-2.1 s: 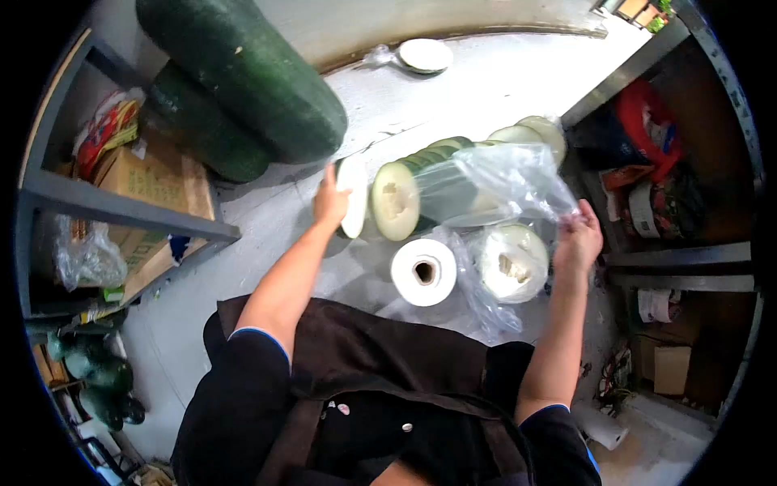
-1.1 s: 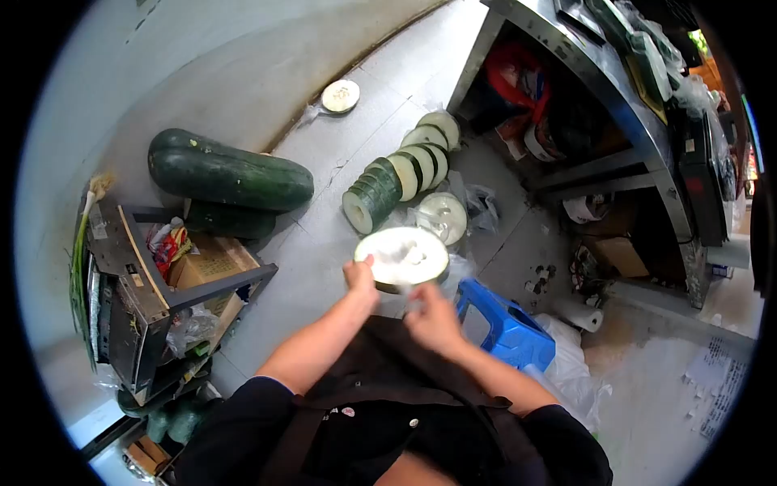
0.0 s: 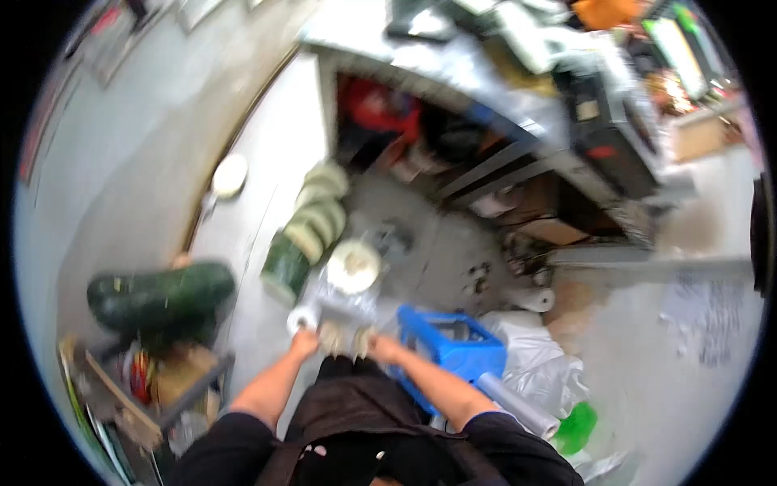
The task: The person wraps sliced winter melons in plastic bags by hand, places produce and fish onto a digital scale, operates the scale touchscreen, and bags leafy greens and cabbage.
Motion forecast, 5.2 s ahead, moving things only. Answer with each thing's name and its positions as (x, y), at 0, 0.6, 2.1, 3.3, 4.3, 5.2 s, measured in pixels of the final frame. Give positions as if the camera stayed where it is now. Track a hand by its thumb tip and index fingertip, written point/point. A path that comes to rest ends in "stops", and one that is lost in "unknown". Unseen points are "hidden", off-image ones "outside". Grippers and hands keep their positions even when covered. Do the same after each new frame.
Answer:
left hand: (318, 334)/(316, 333) (254, 278)/(258, 276) (400, 215)/(400, 215) (395, 222)/(391, 215) (254, 394)/(254, 389) (249, 374)/(250, 353)
right hand: (372, 348)/(371, 346) (672, 167)/(673, 147) (695, 73)/(695, 59) (671, 183)/(668, 186) (550, 189)/(544, 177) (322, 352)/(326, 339)

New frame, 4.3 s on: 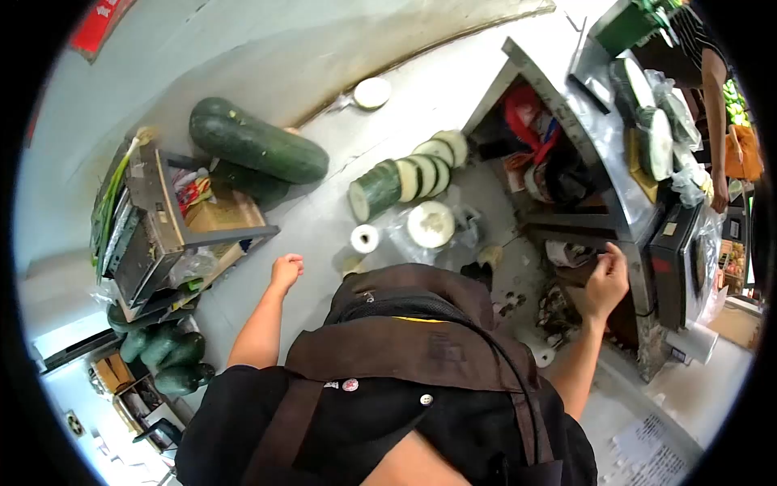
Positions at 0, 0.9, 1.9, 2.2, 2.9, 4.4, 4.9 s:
roll of plastic bags: (364, 238) (364, 238) (400, 266) (397, 260) (387, 256) stops
clear plastic bag: hidden hidden (380, 253) (365, 244) (318, 209) (346, 242) (350, 233)
left hand: (299, 264)/(302, 260) (301, 248)/(313, 234) (362, 247)/(364, 246) (331, 239)/(330, 239) (317, 201)/(329, 193) (360, 207)/(371, 197) (345, 210)/(350, 205)
right hand: (609, 255)/(610, 245) (371, 269)/(380, 262) (403, 267)/(412, 258) (401, 262)/(412, 256) (345, 229)/(362, 217) (353, 257)/(360, 259) (365, 248)/(364, 246)

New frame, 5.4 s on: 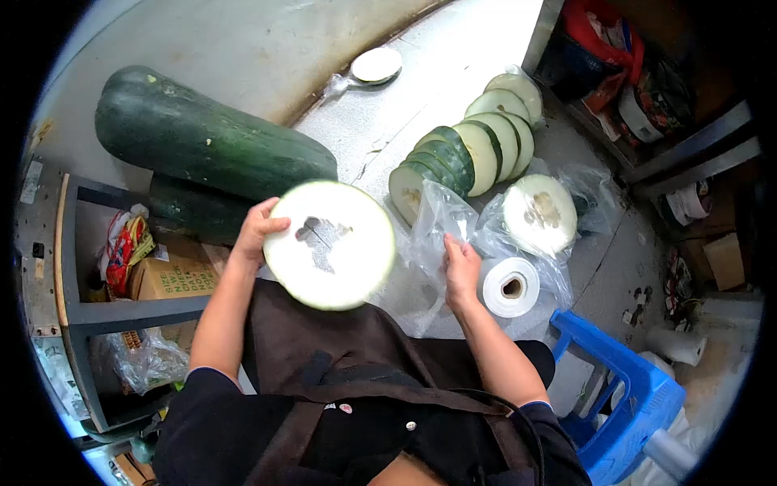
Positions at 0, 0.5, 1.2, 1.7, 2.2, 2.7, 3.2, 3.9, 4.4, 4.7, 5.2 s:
roll of plastic bags: (510, 287) (510, 287) (510, 287) (504, 285) (498, 280) (491, 261) (478, 274) stops
winter melon slice: (329, 244) (391, 282) (427, 291) (405, 299) stops
clear plastic bag: (431, 243) (438, 225) (418, 296) (400, 301) stops
clear plastic bag: hidden hidden hidden hidden (456, 265) (391, 270) (350, 226) (401, 258) (422, 273) (429, 277) (425, 290)
left hand: (291, 221)/(298, 203) (350, 245)/(380, 244) (388, 278)/(391, 276) (481, 282)/(514, 238) (424, 271)/(430, 265) (336, 261)/(332, 259) (356, 175)/(372, 162) (375, 166)/(403, 147) (413, 257)/(410, 259) (436, 237)/(433, 237) (409, 201)/(407, 167)
right hand: (446, 239)/(445, 247) (469, 234)/(453, 229) (384, 326)/(387, 320) (514, 288)/(530, 257) (507, 278)/(509, 246) (501, 261)/(512, 235) (450, 250)/(483, 194) (427, 252)/(424, 252) (422, 254)/(435, 259) (462, 241)/(473, 247) (461, 288)/(491, 285)

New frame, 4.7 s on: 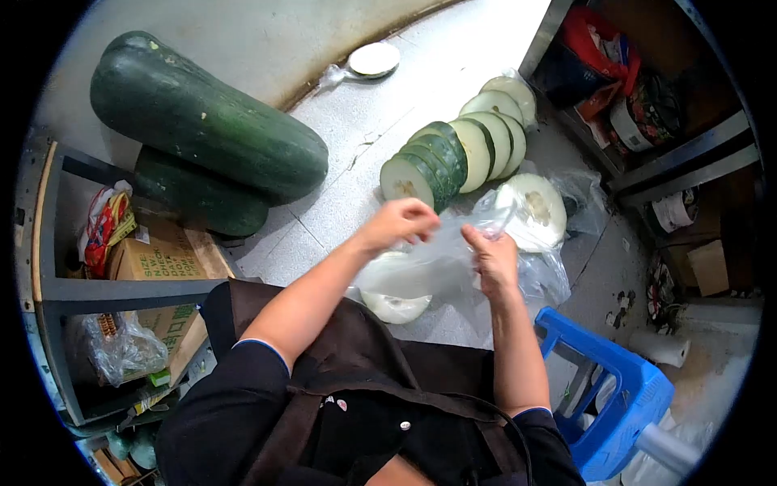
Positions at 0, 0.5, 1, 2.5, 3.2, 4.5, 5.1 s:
roll of plastic bags: (493, 249) (493, 249) (493, 249) (493, 249) (478, 258) (483, 248) (483, 248)
winter melon slice: (407, 185) (412, 191) (407, 209) (397, 271) (399, 279) stops
clear plastic bag: (431, 261) (431, 270) (427, 301) (385, 277) (391, 282) stops
clear plastic bag: hidden hidden hidden hidden hidden (368, 216) (383, 230)
left hand: (436, 223)/(433, 224) (404, 190)/(404, 157) (396, 204)/(401, 194) (367, 284)/(373, 284) (453, 239)/(473, 200) (345, 154)/(362, 151) (320, 179)/(344, 159)
right hand: (462, 228)/(472, 236) (461, 275)/(491, 273) (444, 279)/(458, 284) (347, 327)/(348, 316) (484, 256)/(492, 213) (450, 229)/(467, 180) (411, 230)/(418, 246)

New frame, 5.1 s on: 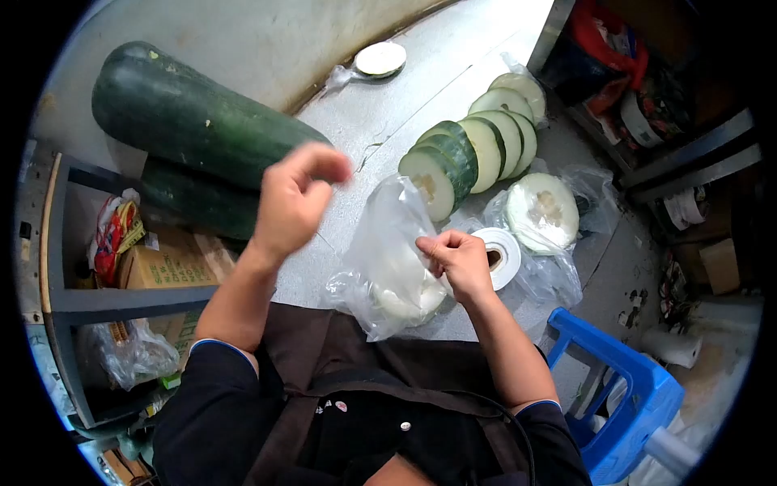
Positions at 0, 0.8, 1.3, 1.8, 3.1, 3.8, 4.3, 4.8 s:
roll of plastic bags: (495, 258) (495, 258) (495, 258) (495, 258) (495, 258) (489, 265) (478, 249) (469, 252)
winter melon slice: (426, 183) (429, 184) (414, 208) (312, 219) (406, 277) (407, 284) stops
clear plastic bag: (391, 237) (439, 223) (435, 225) (429, 213) (396, 288) stops
clear plastic bag: hidden hidden hidden hidden hidden (465, 231) (413, 236) (327, 213)
left hand: (324, 188)/(348, 167) (426, 182)/(447, 150) (403, 202)/(409, 194) (269, 197)/(273, 170) (367, 293)/(371, 294) (456, 244)/(466, 239) (372, 230)/(366, 225) (300, 149)/(305, 143)
right hand: (420, 236)/(428, 252) (437, 246)/(461, 261) (444, 245)/(460, 250) (456, 219)/(462, 216) (394, 345)/(391, 335) (498, 253)/(512, 208) (492, 249)/(495, 219) (480, 251)/(488, 220)

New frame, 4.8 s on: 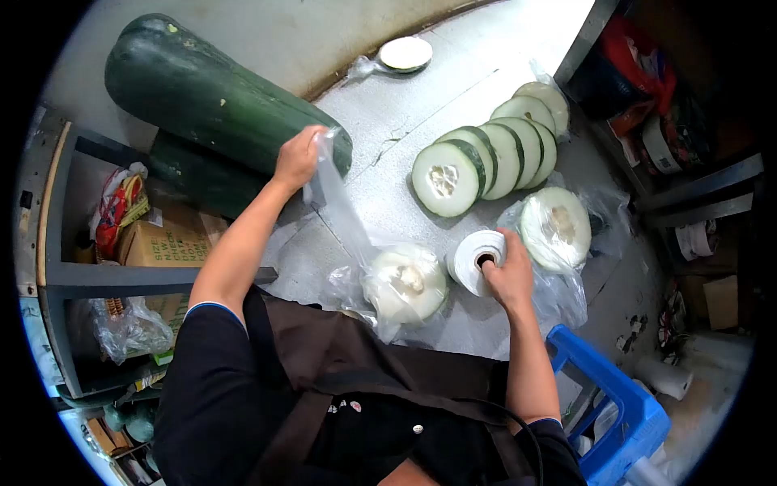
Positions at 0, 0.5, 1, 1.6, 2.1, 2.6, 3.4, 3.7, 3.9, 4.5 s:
roll of plastic bags: (480, 262) (499, 262) stops
thick winter melon slice: (446, 179) (446, 179) (446, 179) (448, 177) (451, 204) (428, 212) (319, 274) (353, 298) (333, 306) (378, 277)
clear plastic bag: (338, 207) (410, 251) (423, 230) (413, 231) (434, 222) (421, 222) (428, 206) (415, 226) (424, 230) (436, 240)
left hand: (316, 138)/(322, 131) (416, 187)/(444, 182) (432, 271)/(427, 257) (442, 172)/(433, 127) (440, 203)/(457, 165) (419, 201)/(418, 196) (282, 206)/(307, 182) (340, 238)/(375, 229) (327, 235)/(371, 219) (338, 233)/(362, 239)
right hand: (491, 263)/(503, 231) (436, 250)/(440, 226) (424, 247)/(432, 265) (448, 251)/(463, 267) (453, 246)/(465, 262) (452, 251)/(463, 268) (441, 220)/(461, 218) (455, 246)/(446, 236) (467, 252)/(461, 229) (465, 245)/(461, 235)

